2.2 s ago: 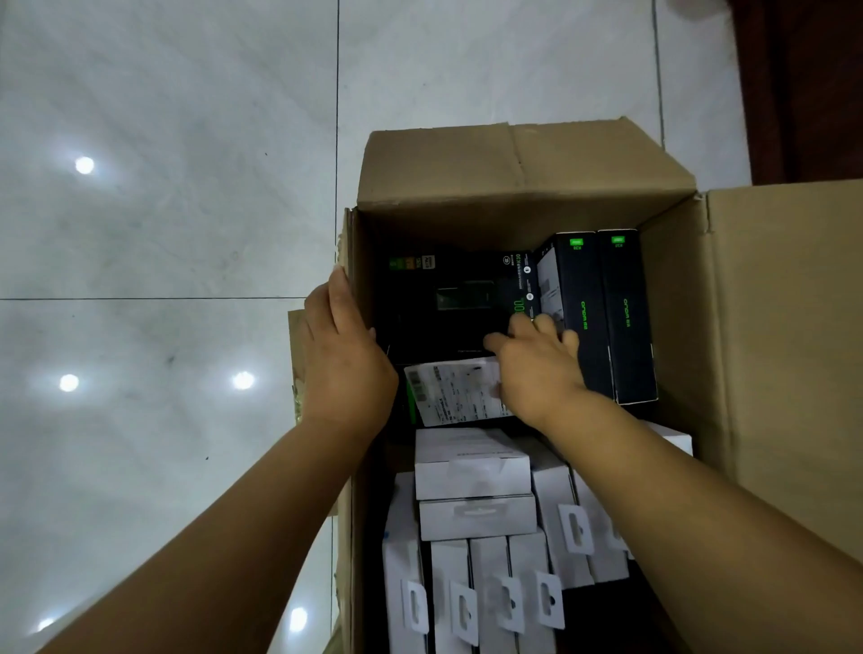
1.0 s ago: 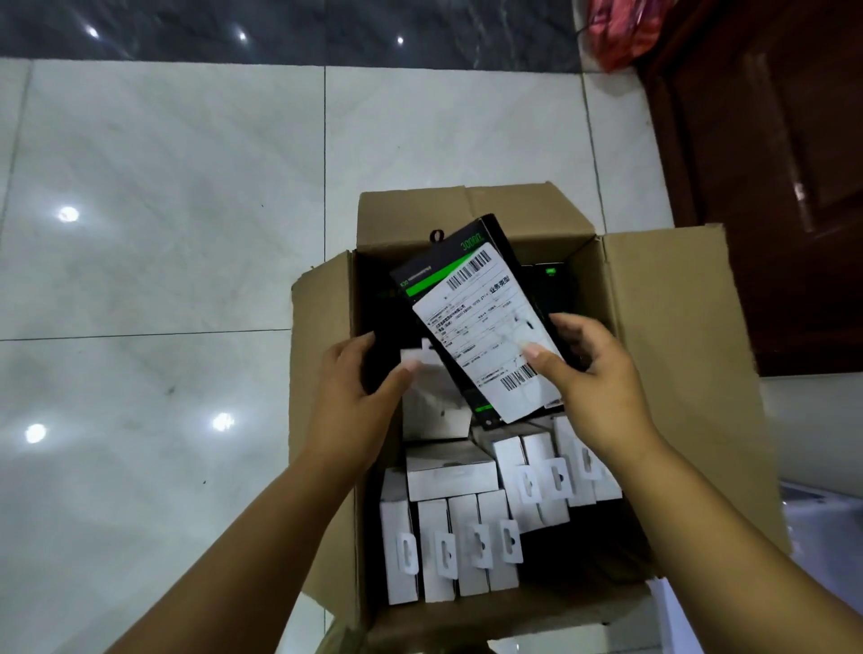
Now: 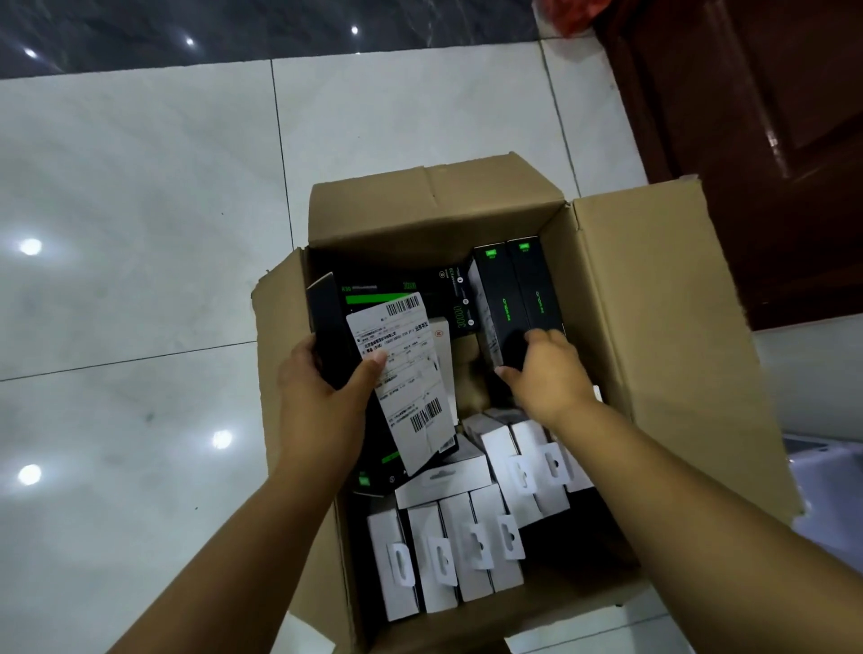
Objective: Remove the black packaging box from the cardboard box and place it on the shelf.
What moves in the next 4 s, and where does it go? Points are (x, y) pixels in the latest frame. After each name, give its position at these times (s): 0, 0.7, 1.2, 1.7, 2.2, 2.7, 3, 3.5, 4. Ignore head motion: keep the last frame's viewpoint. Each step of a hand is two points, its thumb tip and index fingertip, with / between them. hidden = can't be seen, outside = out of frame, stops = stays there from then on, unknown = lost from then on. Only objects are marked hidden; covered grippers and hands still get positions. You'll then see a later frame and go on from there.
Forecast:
black power bank box: (382, 382) (387, 380) (388, 395) (425, 485) outside hidden hidden hidden hidden
black power bank box: (496, 303) (496, 304) (526, 313) (632, 404) outside hidden hidden hidden hidden
left hand: (376, 348)/(348, 331) (383, 357)/(339, 325) (385, 364)/(334, 327) (418, 452)/(334, 388) outside/(280, 426) unknown
right hand: (499, 363)/(527, 333) (500, 361)/(535, 336) (558, 323)/(580, 308) (676, 417)/(690, 434) outside unknown

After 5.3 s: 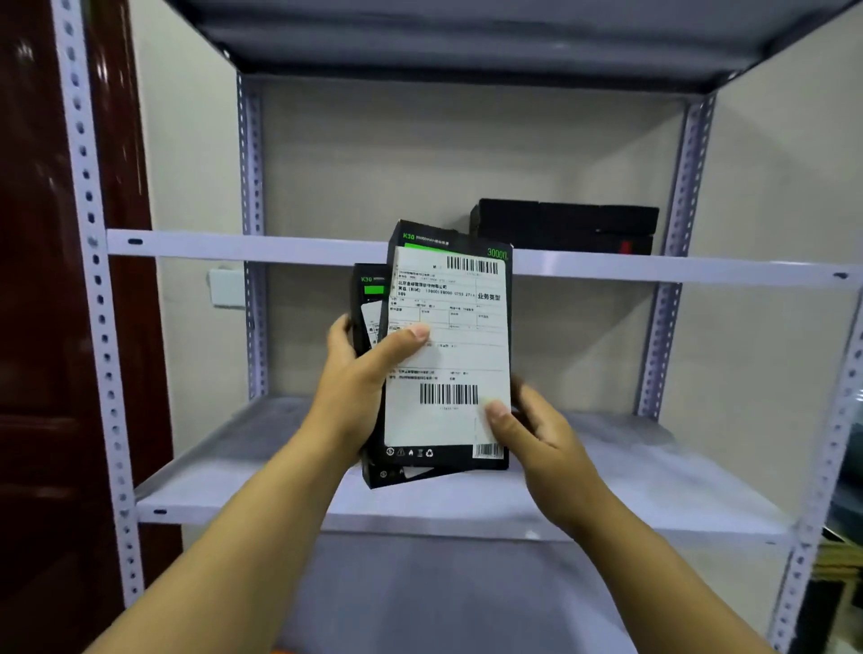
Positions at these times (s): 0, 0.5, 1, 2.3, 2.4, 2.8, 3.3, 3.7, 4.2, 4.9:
black power bank box: (371, 337) (465, 358) (463, 279) (414, 224) (417, 226) (441, 231) stops
black power bank box: (449, 347) (479, 246) (471, 206) (422, 187) (425, 189) (448, 198) (459, 201) (457, 200) (455, 207) (451, 212)
left hand: (435, 337)/(377, 301) (470, 171)/(464, 218) (450, 155)/(467, 181) (411, 200)/(391, 205) (417, 202)/(395, 203) (438, 212)/(419, 210) (424, 207)/(415, 179) (389, 216)/(438, 214) (399, 220)/(436, 221) (401, 229)/(432, 226)
right hand: (486, 396)/(474, 362) (517, 274)/(495, 263) (503, 178)/(483, 213) (426, 210)/(428, 200) (429, 213)/(433, 201) (462, 224)/(465, 212) (482, 206)/(491, 179) (485, 230)/(461, 215) (481, 240)/(461, 223) (498, 242)/(471, 229)

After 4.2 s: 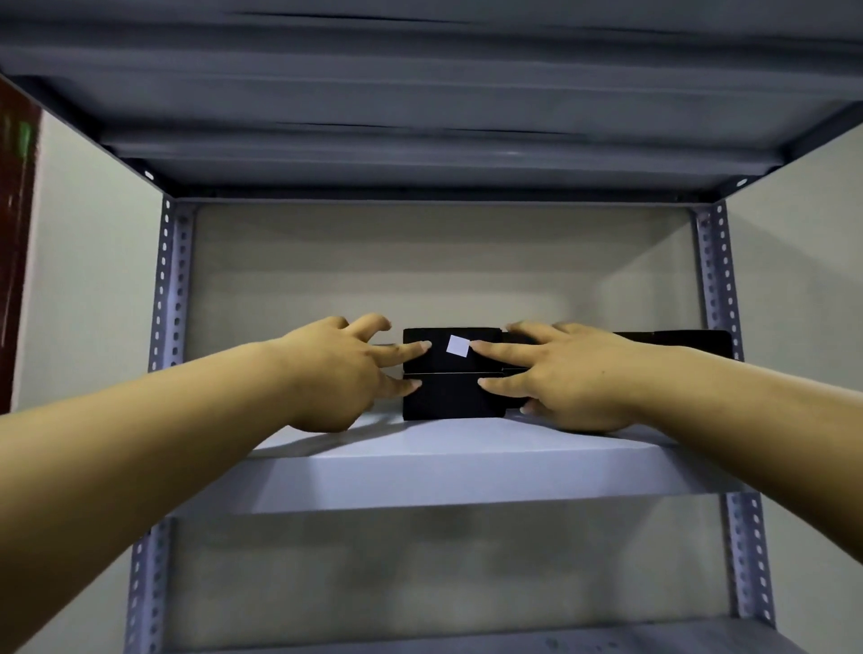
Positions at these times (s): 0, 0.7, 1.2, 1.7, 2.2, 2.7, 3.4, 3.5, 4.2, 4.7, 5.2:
left hand: (372, 383)/(431, 377) (376, 389)/(421, 378) (416, 388)/(430, 369) (415, 349)/(400, 362) outside unknown
right hand: (508, 405)/(470, 377) (525, 398)/(479, 378) (483, 384)/(477, 371) (492, 345)/(504, 370) outside unknown

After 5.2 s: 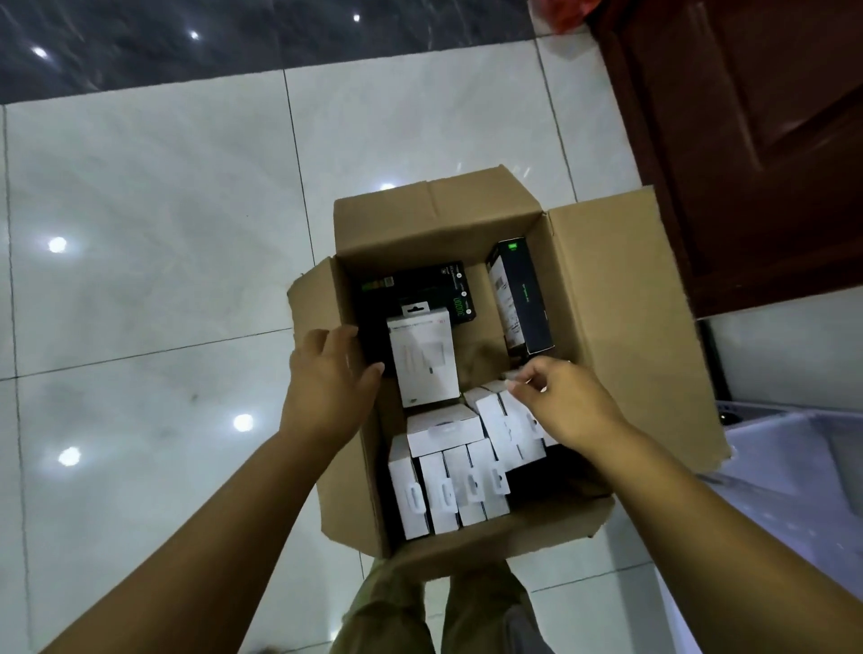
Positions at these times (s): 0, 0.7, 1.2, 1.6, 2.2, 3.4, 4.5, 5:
black power bank box: (519, 299) (510, 284) (493, 292) (497, 297) (468, 337) (337, 329) (339, 331) (342, 322)
small white charger box: (423, 356) (423, 356) (423, 356) (423, 356) (423, 356) (427, 366) (494, 362) (494, 362)
left hand: (380, 357)/(352, 322) (376, 338)/(335, 291) (380, 339)/(337, 292) (400, 352)/(365, 294) (440, 369)/(411, 313) (324, 336)/(312, 347) (330, 337)/(316, 348) (328, 330)/(313, 339)
right hand: (502, 378)/(514, 385) (498, 333)/(522, 303) (504, 331)/(526, 308) (513, 319)/(530, 282) (497, 347)/(499, 280) (427, 363)/(427, 320) (476, 318)/(470, 307) (450, 318)/(472, 281)

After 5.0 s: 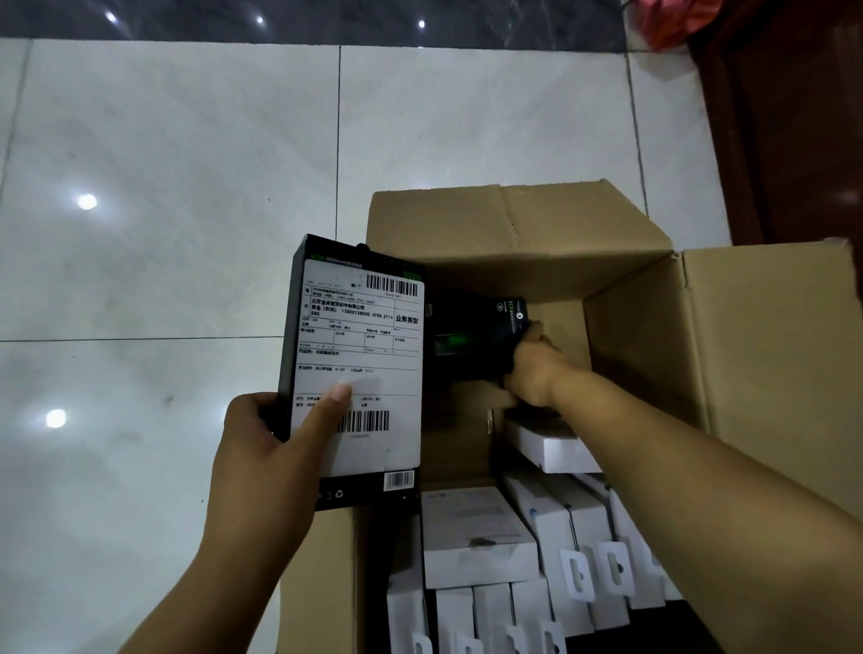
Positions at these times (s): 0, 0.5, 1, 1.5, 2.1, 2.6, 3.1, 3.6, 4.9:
black power bank box: (355, 373) (351, 376) (362, 401) (438, 463) hidden hidden hidden hidden hidden
black power bank box: (465, 340) (465, 337) (514, 419) hidden hidden hidden hidden hidden hidden
left hand: (331, 386)/(306, 389) (330, 387)/(302, 393) (351, 430)/(309, 425) (442, 588)/(345, 557) unknown
right hand: (500, 371)/(535, 325) (481, 345)/(521, 313) (535, 431)/(574, 363) outside unknown

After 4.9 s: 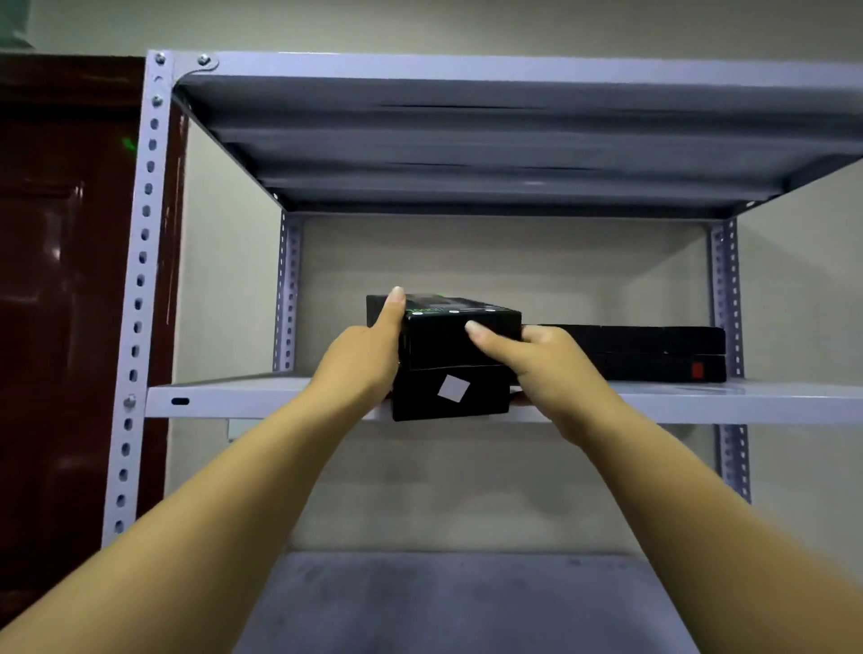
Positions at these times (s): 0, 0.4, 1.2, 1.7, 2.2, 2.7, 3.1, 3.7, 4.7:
black power bank box: (450, 391) (428, 368) (435, 368) (451, 368) (450, 366) (449, 365) (446, 364) (444, 362) (413, 376)
black power bank box: (456, 333) (428, 323) (438, 331) (453, 333) (452, 333) (450, 333) (447, 335) (445, 335) (413, 351)
left hand: (404, 284)/(409, 367) (428, 321)/(410, 354) (430, 350)/(404, 348) (438, 349)/(423, 339) (408, 340)/(429, 323) (392, 357)/(438, 360) (393, 359)/(432, 359) (408, 359)/(436, 356) (385, 436)/(389, 438)
right hand: (468, 330)/(466, 354) (439, 358)/(445, 353) (443, 361)/(462, 355) (472, 359)/(484, 350) (495, 342)/(481, 323) (487, 371)/(461, 353) (486, 372)/(460, 354) (483, 361)/(464, 352) (431, 411)/(428, 419)

